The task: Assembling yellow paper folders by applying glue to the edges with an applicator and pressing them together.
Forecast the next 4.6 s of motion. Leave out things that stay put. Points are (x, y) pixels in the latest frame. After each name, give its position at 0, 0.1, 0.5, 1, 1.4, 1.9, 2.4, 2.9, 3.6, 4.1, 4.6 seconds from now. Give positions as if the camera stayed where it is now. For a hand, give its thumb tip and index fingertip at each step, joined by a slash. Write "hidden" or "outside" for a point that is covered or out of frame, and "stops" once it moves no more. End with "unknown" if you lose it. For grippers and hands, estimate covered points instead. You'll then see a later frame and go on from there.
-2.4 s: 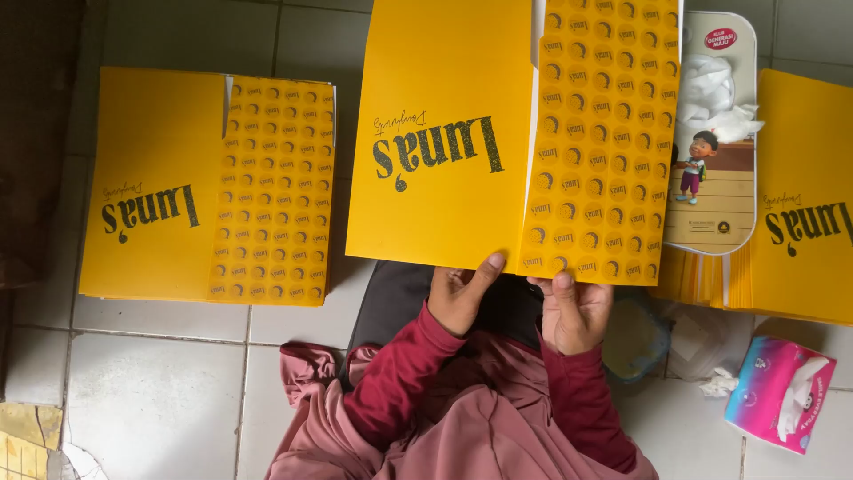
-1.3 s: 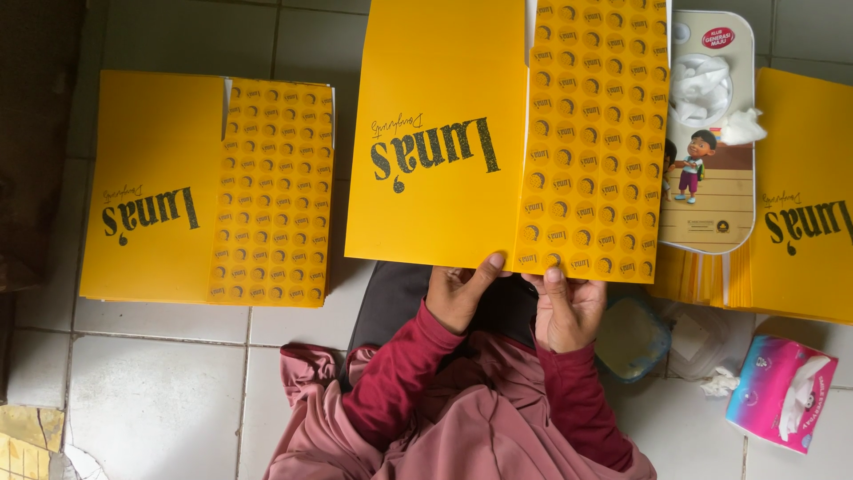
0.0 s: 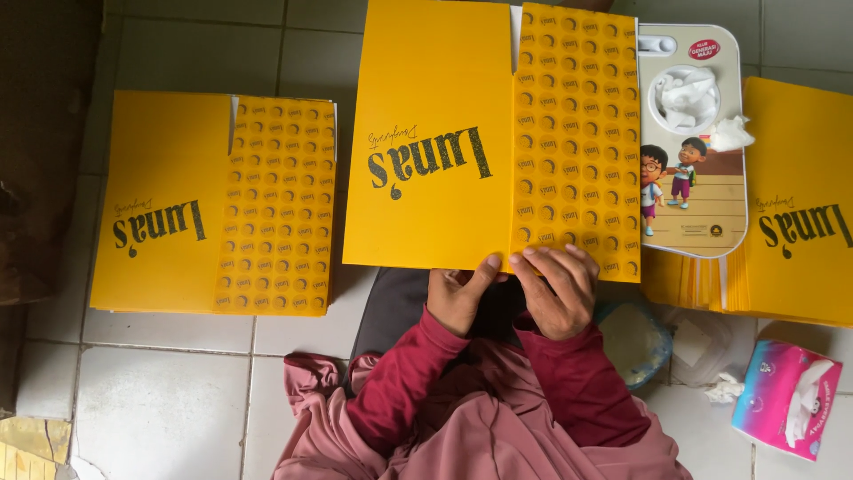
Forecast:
left hand: (498, 261)/(493, 249) (500, 262)/(495, 248) (499, 267)/(496, 249) (488, 254)/(498, 239) (486, 112)/(496, 94) (498, 108)/(503, 90) (500, 107)/(505, 88) (506, 115)/(510, 98) (504, 110)/(507, 93) stops

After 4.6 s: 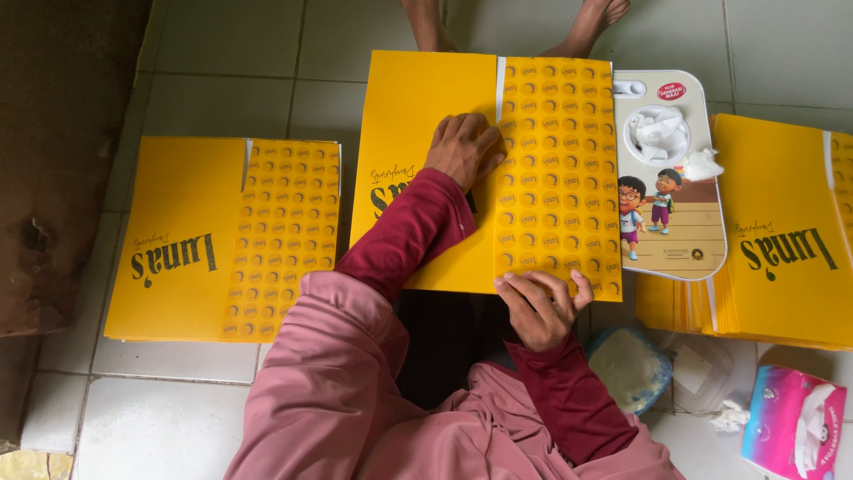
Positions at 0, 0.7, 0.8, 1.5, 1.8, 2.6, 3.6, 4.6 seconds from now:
crumpled white tissue wad: (701, 165) (701, 165) (701, 165) (701, 165) (701, 165) (701, 165) (693, 174) (493, 257)
left hand: (500, 153)/(494, 134) (502, 153)/(502, 134) (504, 152)/(502, 135) (510, 198)/(508, 136) (511, 202)/(507, 130) (514, 213)/(519, 137) stops
right hand: (507, 277)/(494, 284) (509, 280)/(497, 282) (509, 280)/(498, 280) (510, 283)/(501, 279) (512, 289)/(500, 278) (505, 286)/(501, 274) (704, 192)/(692, 169) (508, 277)/(493, 262)

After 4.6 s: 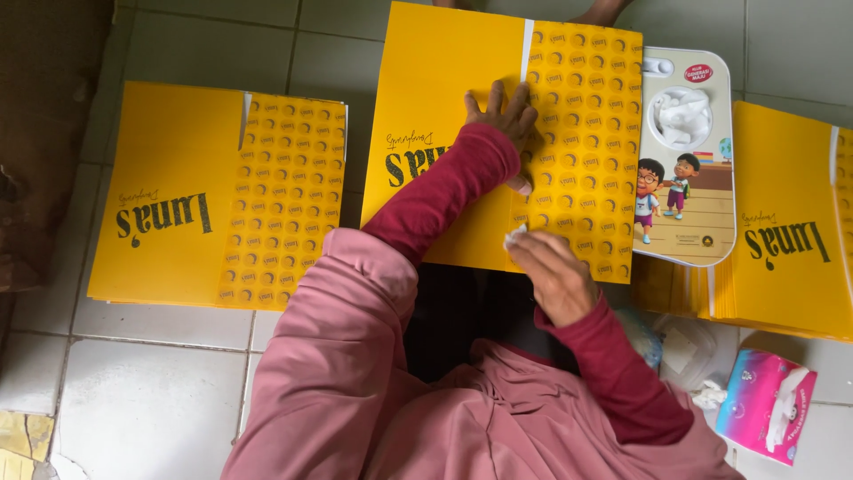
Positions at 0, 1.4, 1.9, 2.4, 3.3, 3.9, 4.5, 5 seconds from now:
yellow Luna's paper folder: (504, 141) (500, 114) stops
crumpled white tissue wad: (516, 239) (521, 239) (520, 223) (517, 162) (518, 199) (519, 226) hidden hidden
left hand: (525, 190)/(533, 117) (531, 153)/(525, 101) (535, 160)/(515, 81) (507, 98)/(516, 80) (492, 96)/(509, 76) (493, 95)/(512, 62) (489, 119)/(514, 55) (498, 117)/(518, 56)
right hand: (521, 258)/(507, 243) (531, 260)/(519, 249) (525, 241)/(515, 221) (530, 181)/(518, 155) (527, 131)/(510, 108) (535, 246)/(515, 221) (534, 131)/(510, 104) (533, 137)/(510, 95)

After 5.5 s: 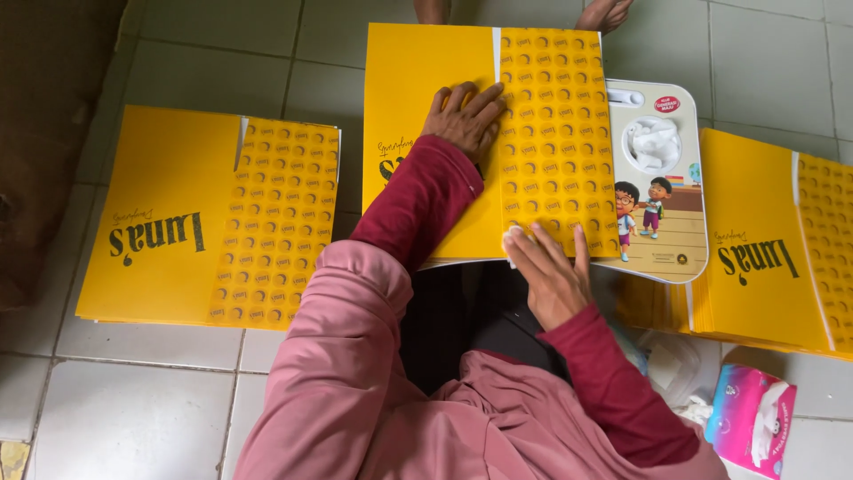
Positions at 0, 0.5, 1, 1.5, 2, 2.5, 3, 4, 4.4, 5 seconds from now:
crumpled white tissue wad: (512, 241) (503, 207) (506, 217) (510, 229) (514, 240) (507, 212) (509, 217) (513, 227) (512, 229) hidden
left hand: (493, 123)/(501, 102) (497, 124)/(502, 99) (489, 139)/(504, 90) (495, 122)/(501, 86) (486, 128)/(500, 88) (489, 127)/(500, 87) stops
right hand: (528, 266)/(505, 242) (521, 228)/(499, 207) (522, 156)/(497, 128) (520, 148)/(500, 117) (523, 263)/(507, 240) (516, 234)/(504, 212) (523, 147)/(499, 120) (519, 251)/(506, 229) (527, 255)/(507, 229) (519, 147)/(500, 109)

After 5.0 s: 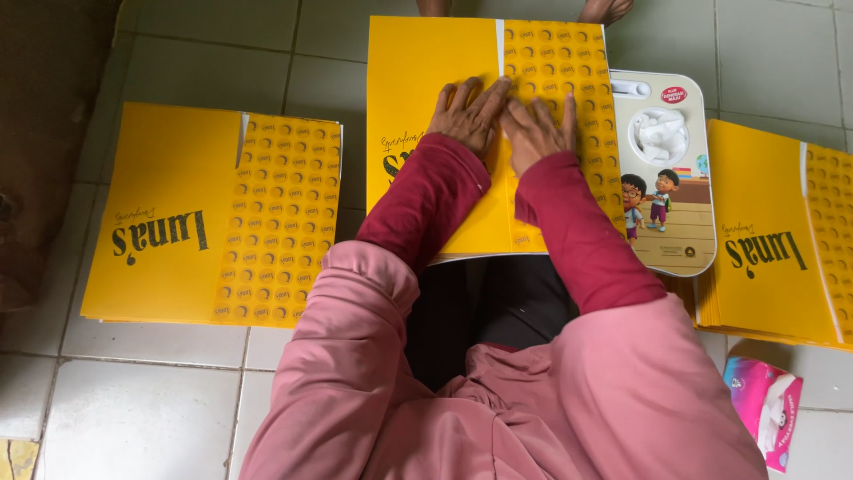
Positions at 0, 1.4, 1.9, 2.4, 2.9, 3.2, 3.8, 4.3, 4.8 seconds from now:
crumpled white tissue wad: hidden (509, 185) (508, 110) (511, 127) (515, 236) (514, 222) (505, 81) (517, 177) (549, 255)
left hand: (495, 119)/(504, 81) (495, 121)/(504, 80) (494, 122)/(504, 78) (496, 119)/(506, 80) (491, 124)/(496, 76) (493, 120)/(488, 79) (490, 119)/(484, 78) (498, 122)/(499, 87) (502, 144)/(506, 115)
right hand: (523, 144)/(504, 105) (532, 211)/(505, 186) (528, 129)/(506, 103) (536, 165)/(503, 130) (533, 266)/(508, 242) (530, 250)/(509, 229) (532, 120)/(501, 81) (539, 206)/(512, 180) (536, 285)/(545, 251)

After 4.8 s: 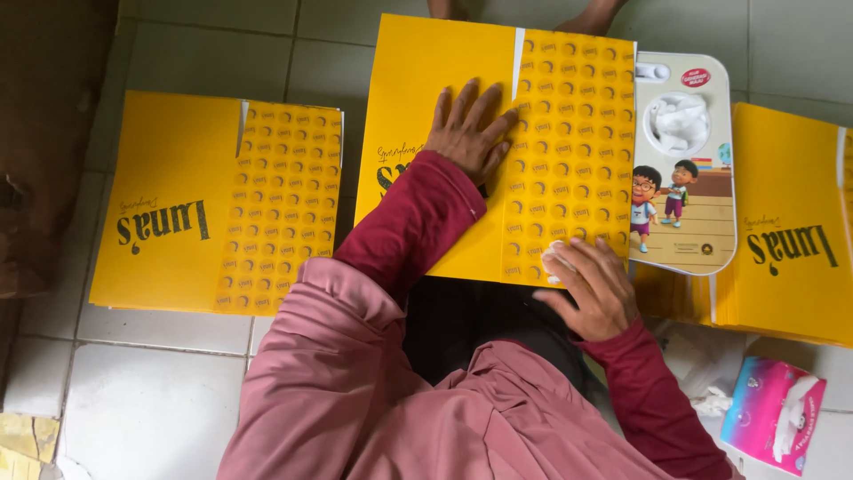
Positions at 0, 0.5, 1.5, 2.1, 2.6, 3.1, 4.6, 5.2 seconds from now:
crumpled white tissue wad: (553, 261) (553, 277) (560, 261) (631, 131) (673, 131) (634, 72) (639, 77) (633, 81)
left hand: (508, 142)/(513, 111) (510, 147)/(513, 115) (513, 175)/(502, 115) (510, 177)/(496, 118) (512, 183)/(500, 120) (511, 183)/(498, 120) (513, 186)/(500, 123) (515, 189)/(513, 131)
right hand: (539, 291)/(548, 258) (549, 283)/(540, 281) (558, 281)/(551, 269) (618, 125)/(624, 95) (659, 132)/(646, 109) (633, 67)/(616, 44) (620, 70)/(631, 72) (616, 79)/(641, 61)

